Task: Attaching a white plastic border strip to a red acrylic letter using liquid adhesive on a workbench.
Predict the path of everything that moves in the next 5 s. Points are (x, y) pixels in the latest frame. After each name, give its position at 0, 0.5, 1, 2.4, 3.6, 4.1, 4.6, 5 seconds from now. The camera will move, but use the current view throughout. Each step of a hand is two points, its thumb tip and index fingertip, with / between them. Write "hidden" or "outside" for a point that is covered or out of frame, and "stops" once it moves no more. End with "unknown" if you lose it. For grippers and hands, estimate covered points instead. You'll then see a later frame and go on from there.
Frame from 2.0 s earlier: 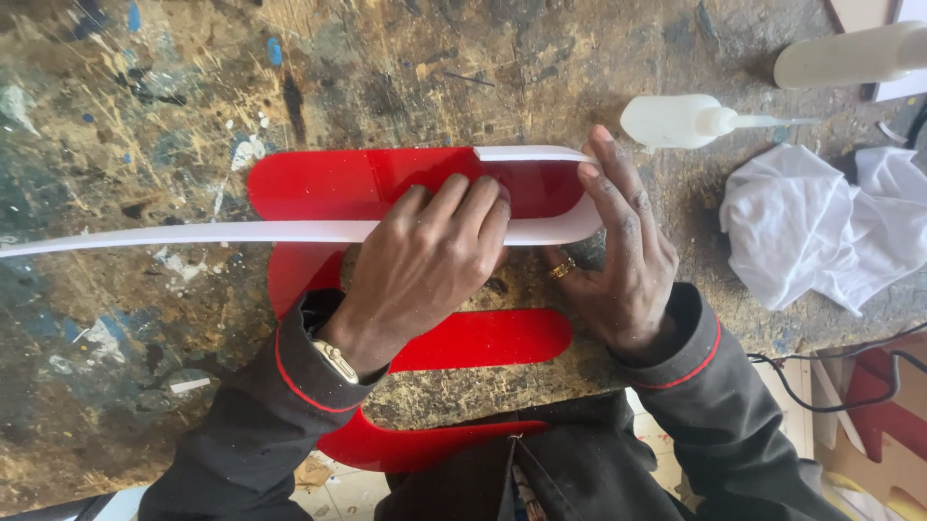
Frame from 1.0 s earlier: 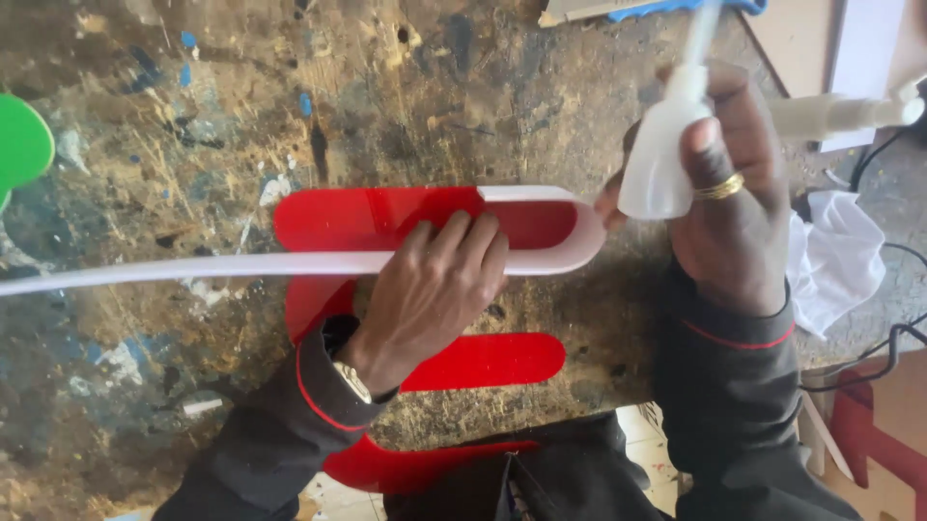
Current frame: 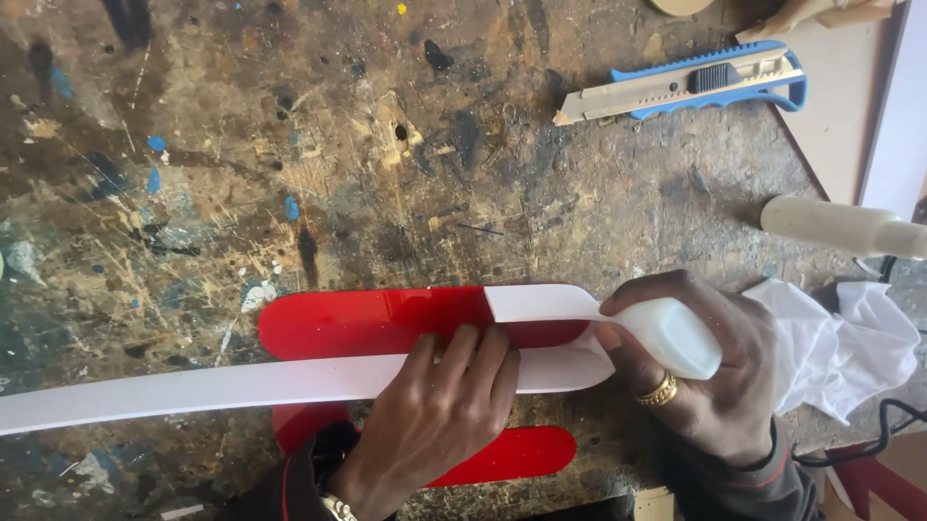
small translucent glue bottle: (669, 336) (657, 344) (637, 355) (671, 241) (642, 220) stops
white plastic border strip: (333, 378) (332, 377) (335, 377) (284, 384) (223, 373) stops
red acrylic letter: (471, 463) (474, 463) (476, 462) (454, 486) (423, 475) stops
left hand: (502, 353)/(491, 355) (507, 355)/(495, 355) (514, 353)/(492, 365) (509, 355)/(498, 345) (500, 352)/(490, 336) (504, 349)/(491, 334) (502, 345)/(494, 328) (499, 351)/(503, 333)
right hand: (604, 327)/(613, 316) (595, 336)/(603, 323) (575, 349)/(583, 323) (645, 283)/(746, 252) (546, 371)/(586, 308) (547, 380)/(581, 312) (550, 387)/(551, 380) (542, 385)/(549, 379)

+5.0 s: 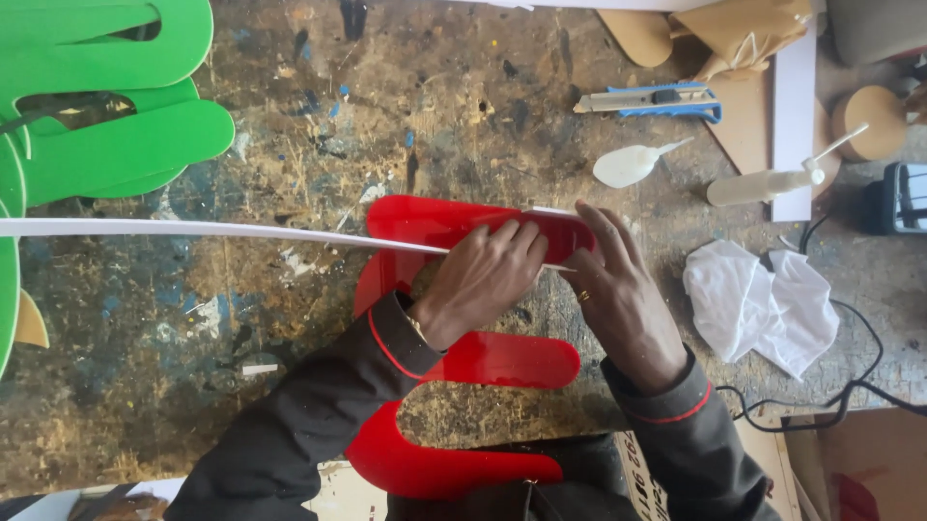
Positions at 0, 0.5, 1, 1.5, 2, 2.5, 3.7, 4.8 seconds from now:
left hand: (529, 265)/(533, 251) (531, 259)/(532, 250) (531, 262)/(530, 252) (523, 258)/(530, 250) (483, 261)/(483, 248) (479, 264)/(469, 254) (481, 263)/(474, 251) (484, 260)/(476, 244)

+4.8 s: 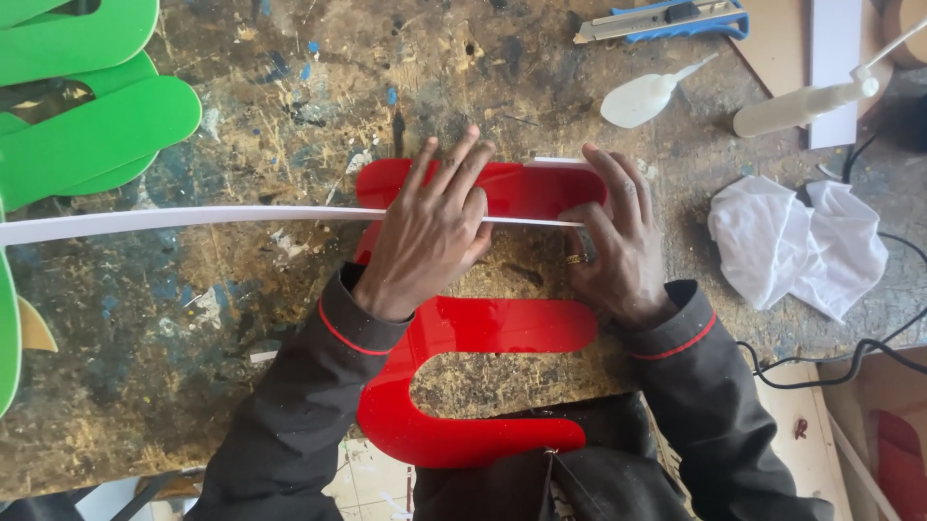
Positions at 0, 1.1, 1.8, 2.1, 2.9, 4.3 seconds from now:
small translucent glue bottle: (639, 101) (639, 101) (639, 101) (639, 101) (639, 101) (593, 112)
white plastic border strip: (339, 213) (348, 216) (349, 215) (347, 217) (293, 216) (307, 217)
right hand: (567, 219)/(567, 218) (496, 270)/(501, 243) (498, 300)/(500, 267) (521, 293)/(542, 268) (667, 209)/(689, 191) (587, 112)/(581, 92)

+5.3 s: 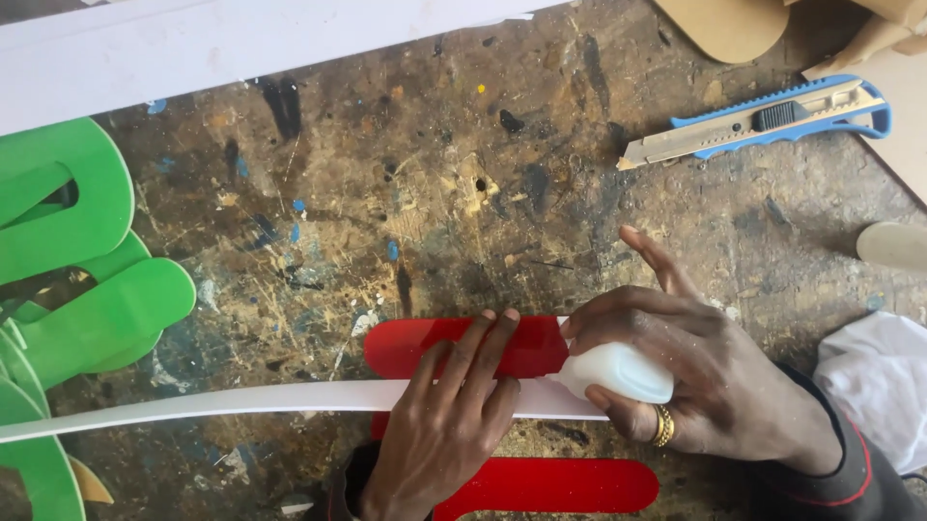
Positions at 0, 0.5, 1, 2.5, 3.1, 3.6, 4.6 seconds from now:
small translucent glue bottle: (614, 372) (614, 373) (631, 371) (622, 257) stops
white plastic border strip: (336, 397) (339, 395) (342, 395) (310, 414) (278, 426) (275, 452) (330, 435)
red acrylic letter: (500, 485) (502, 486) (502, 483) (502, 513) (504, 511) outside (569, 505)
left hand: (510, 378)/(501, 375) (511, 380)/(505, 372) (514, 380)/(504, 375) (506, 387)/(495, 377) (507, 384)/(495, 365) (525, 389)/(506, 374) (549, 377)/(533, 365)
right hand: (602, 399)/(570, 359) (591, 396)/(577, 357) (620, 395)/(591, 361) (723, 331)/(725, 262) (637, 426)/(641, 420) (640, 439)/(638, 447) (643, 405)/(654, 401)

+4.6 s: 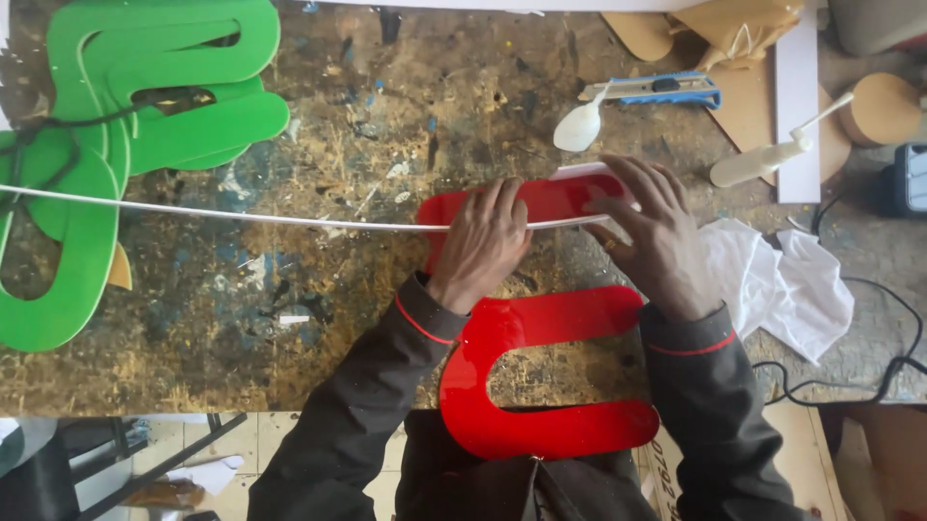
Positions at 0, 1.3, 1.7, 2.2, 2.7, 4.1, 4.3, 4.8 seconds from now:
white plastic border strip: (362, 226) (379, 231) (373, 234) (378, 237) (380, 235) (369, 242) stops
red acrylic letter: (521, 321) (523, 318) (516, 318) (517, 319) (517, 317) (506, 327) stops
left hand: (522, 231)/(513, 212) (478, 241)/(469, 227) (480, 241)/(459, 228) (491, 234)/(482, 219) (496, 231)/(484, 223) (492, 239)/(478, 240) stops
right hand: (582, 225)/(589, 207) (545, 234)/(551, 220) (549, 229)/(548, 222) (548, 228)/(553, 227) (547, 230)/(551, 227) (555, 297)/(560, 260) (510, 289)/(509, 244) (511, 279)/(508, 242)

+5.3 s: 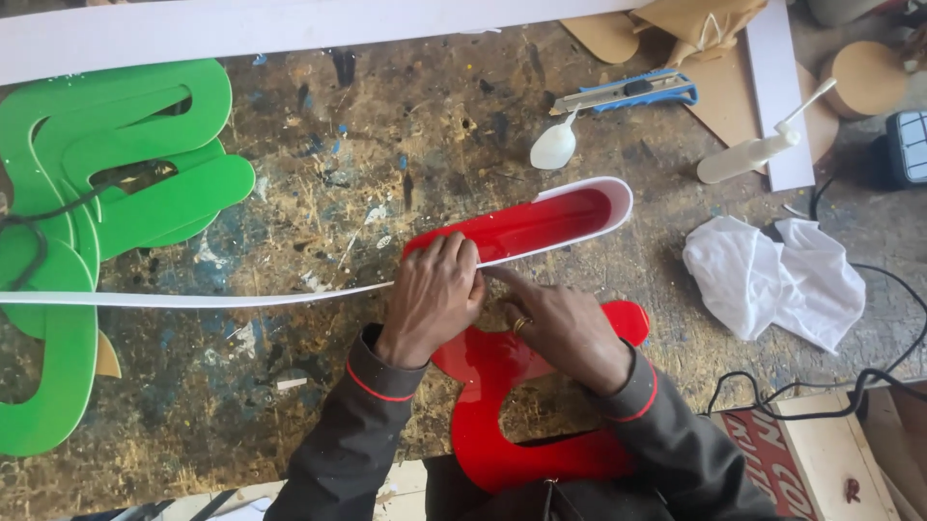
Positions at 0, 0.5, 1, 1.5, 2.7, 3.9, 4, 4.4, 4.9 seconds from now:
small translucent glue bottle: (553, 145) (553, 145) (549, 122) (529, 163) (489, 189) (490, 121) (494, 134) (504, 117) (519, 102)
white plastic border strip: (355, 289) (350, 291) (365, 288) (373, 290) (378, 286) (375, 289) (376, 288) (377, 289) (352, 290)
red acrylic letter: (504, 359) (511, 354) (510, 349) (507, 328) (501, 306) (503, 313) (501, 312) (503, 319) (513, 352)
left hand: (474, 275)/(465, 272) (483, 269)/(463, 269) (480, 268)/(465, 267) (477, 265)/(467, 261) (469, 256)/(468, 260) (468, 259)/(464, 265) (463, 256)/(463, 268) (473, 257)/(465, 262) (478, 269)/(461, 259)
right hand: (507, 309)/(490, 274) (568, 178)/(576, 113) (531, 150)/(546, 118) (522, 176)/(516, 162) (471, 207)/(479, 191) (503, 151)/(515, 121) (510, 159)/(488, 109) (504, 146)/(496, 99) (544, 141)/(559, 75)

